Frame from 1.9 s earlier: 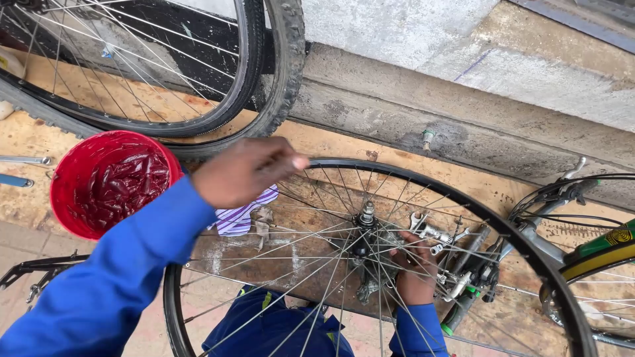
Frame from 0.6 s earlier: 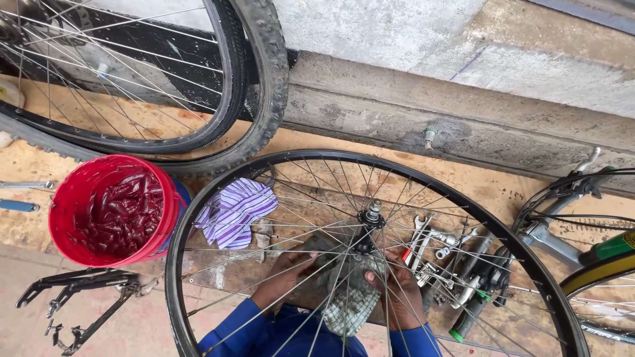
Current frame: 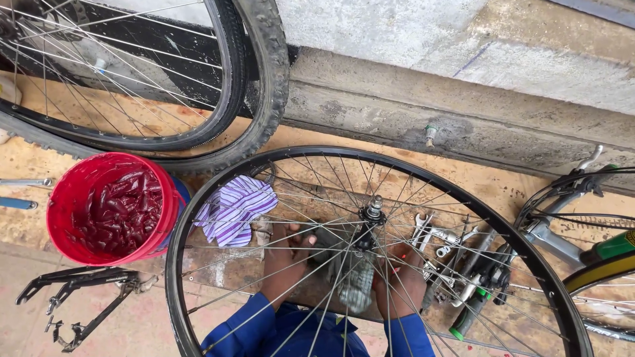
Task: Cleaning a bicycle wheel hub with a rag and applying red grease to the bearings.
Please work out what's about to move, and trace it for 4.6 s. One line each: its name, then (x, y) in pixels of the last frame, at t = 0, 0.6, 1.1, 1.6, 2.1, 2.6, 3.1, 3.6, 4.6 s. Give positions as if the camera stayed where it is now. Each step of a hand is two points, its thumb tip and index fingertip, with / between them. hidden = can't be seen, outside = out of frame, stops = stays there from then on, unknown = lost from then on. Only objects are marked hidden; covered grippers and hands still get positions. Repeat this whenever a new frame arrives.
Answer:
dirty dark grey checked rag: (347, 270) (336, 257) (345, 270) (344, 268) (361, 240) (333, 255) (335, 255) (331, 245) (332, 234)
left hand: (312, 237)/(298, 231) (324, 278)/(317, 274) (319, 273)/(318, 264) (315, 258)/(315, 264) (325, 248)/(321, 246) (301, 263)/(295, 249) (319, 231)/(308, 224) (296, 214)/(291, 220) (311, 238)/(296, 220)
right hand: (382, 261)/(398, 254) (361, 293)/(349, 279) (363, 274)/(370, 256) (364, 271)/(367, 255) (415, 272)/(410, 275) (377, 272)/(379, 264) (369, 253)/(367, 234) (380, 251)/(369, 239) (353, 265)/(374, 246)

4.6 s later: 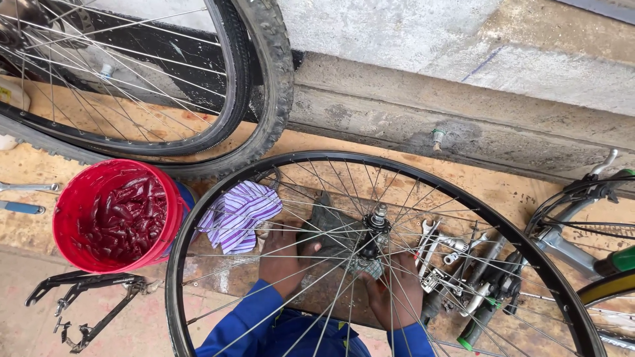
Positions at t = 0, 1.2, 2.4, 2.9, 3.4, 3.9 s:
dirty dark grey checked rag: (339, 240) (338, 248) (381, 292) (405, 284) (382, 259) (365, 271)
left hand: (318, 244)/(303, 225) (308, 223)/(299, 233) (309, 243)/(306, 226) (342, 276)/(347, 222) (351, 268)/(354, 243) (353, 264)/(352, 247)
right hand: (361, 272)/(382, 252) (393, 250)/(391, 246) (394, 275)/(384, 271) (390, 313)/(412, 285) (377, 288)/(371, 249) (361, 291)/(361, 255)

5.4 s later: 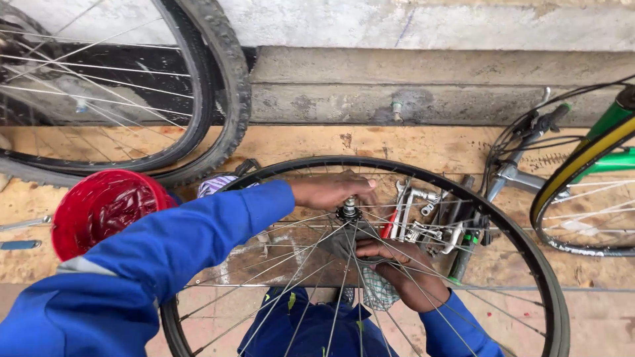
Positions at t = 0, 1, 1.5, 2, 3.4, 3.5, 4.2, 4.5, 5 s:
dirty dark grey checked rag: (365, 261) (383, 275) (430, 262) (391, 285) (342, 243) (342, 258) (356, 248) (362, 253) (353, 244)
left hand: (376, 183)/(377, 212) (364, 188)/(359, 203) (362, 186)/(362, 202) (368, 182)/(366, 201) (360, 196)/(366, 194) (355, 195)/(362, 196) (352, 192)/(369, 186) (364, 187)/(370, 189) (350, 193)/(360, 194)
right hand: (375, 267)/(355, 253) (409, 276)/(389, 280) (441, 266)/(450, 250) (398, 299)/(400, 263) (368, 264)/(337, 247) (360, 266)/(337, 254) (375, 260)/(347, 240) (376, 264)/(362, 251) (376, 260)/(352, 243)

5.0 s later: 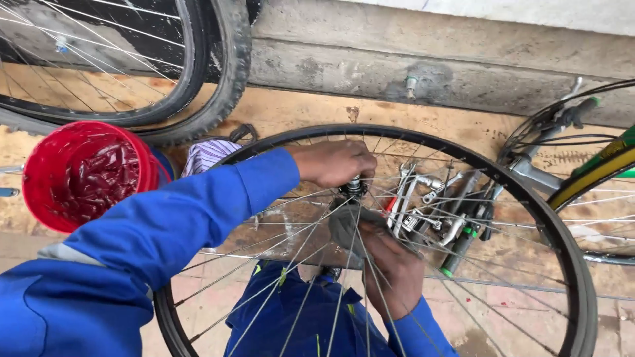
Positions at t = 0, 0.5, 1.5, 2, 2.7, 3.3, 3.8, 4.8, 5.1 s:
black spoked bicycle wheel without tire: (351, 200) (352, 204) (351, 203) (351, 207) (362, 220) (349, 218) (358, 210) stops
dirty dark grey checked rag: (353, 230) (351, 247) (352, 247) (417, 257) (395, 285) (350, 263) (364, 244) (367, 246) (362, 247)
left hand: (355, 173)/(366, 175) (347, 173)/(363, 180) (351, 176)/(367, 179) (383, 196)/(370, 186) (387, 191)/(340, 210) (375, 196)/(348, 186) (385, 186)/(357, 173) (379, 184)/(350, 181) (380, 186)/(354, 178)
right hand: (377, 249)/(353, 229) (375, 267)/(348, 246) (390, 285)/(358, 240) (415, 264)/(428, 239) (393, 284)/(395, 271) (361, 272)/(341, 257) (377, 263)/(360, 246) (387, 265)/(370, 247) (375, 257)/(358, 241)

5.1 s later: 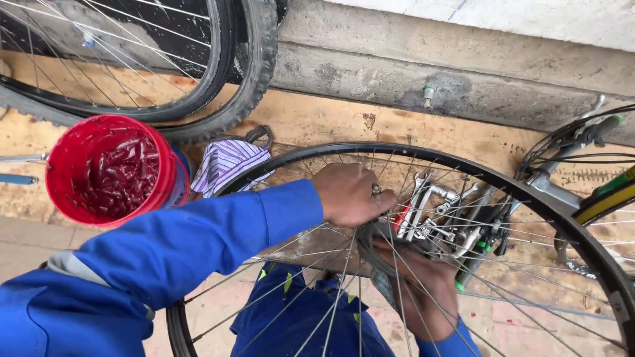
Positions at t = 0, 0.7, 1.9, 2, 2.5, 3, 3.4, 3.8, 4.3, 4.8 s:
black spoked bicycle wheel without tire: (370, 217) (367, 212) (367, 215) (366, 213) (369, 217) (370, 197) (364, 205) (360, 208) (361, 210) (373, 208)
dirty dark grey checked rag: (377, 256) (374, 251) (380, 252) (391, 262) (417, 276) (413, 290) (359, 236) (354, 246) (382, 288) (397, 280)
left hand: (398, 195)/(369, 185) (395, 189)/(358, 197) (393, 188)/(365, 190) (395, 189)/(365, 182) (395, 190)/(354, 207) (392, 165)/(347, 189) (386, 179)/(342, 201) (382, 184)/(337, 207) (375, 195)/(355, 197) (406, 181)/(345, 210)
right hand: (391, 266)/(373, 249) (387, 255)/(370, 236) (388, 259)/(377, 240) (397, 279)/(383, 268) (411, 294)/(407, 269) (412, 286)/(422, 262) (359, 262)/(355, 227) (372, 268)/(349, 250) (380, 331)/(358, 284) (396, 282)/(394, 258)

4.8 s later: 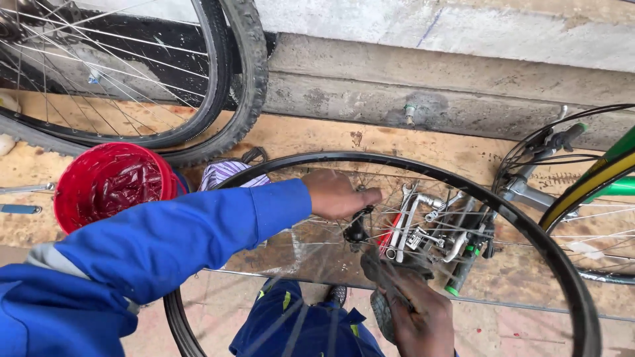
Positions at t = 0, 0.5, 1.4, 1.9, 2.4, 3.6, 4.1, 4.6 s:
black spoked bicycle wheel without tire: (358, 219) (347, 218) (341, 217) (376, 179) (393, 177) (386, 169) (399, 169) (401, 169)
dirty dark grey checked rag: (385, 286) (370, 289) (387, 286) (452, 284) (515, 283) hidden hidden hidden
left hand: (386, 193)/(334, 223) (364, 203)/(317, 215) (347, 218)/(314, 185) (370, 203)/(350, 186) (384, 203)/(369, 186) (372, 211)/(360, 192) (388, 214)/(377, 192) (390, 214)/(378, 200)
right hand: (384, 288)/(381, 265) (371, 279)/(370, 263) (397, 298)/(392, 281) unknown

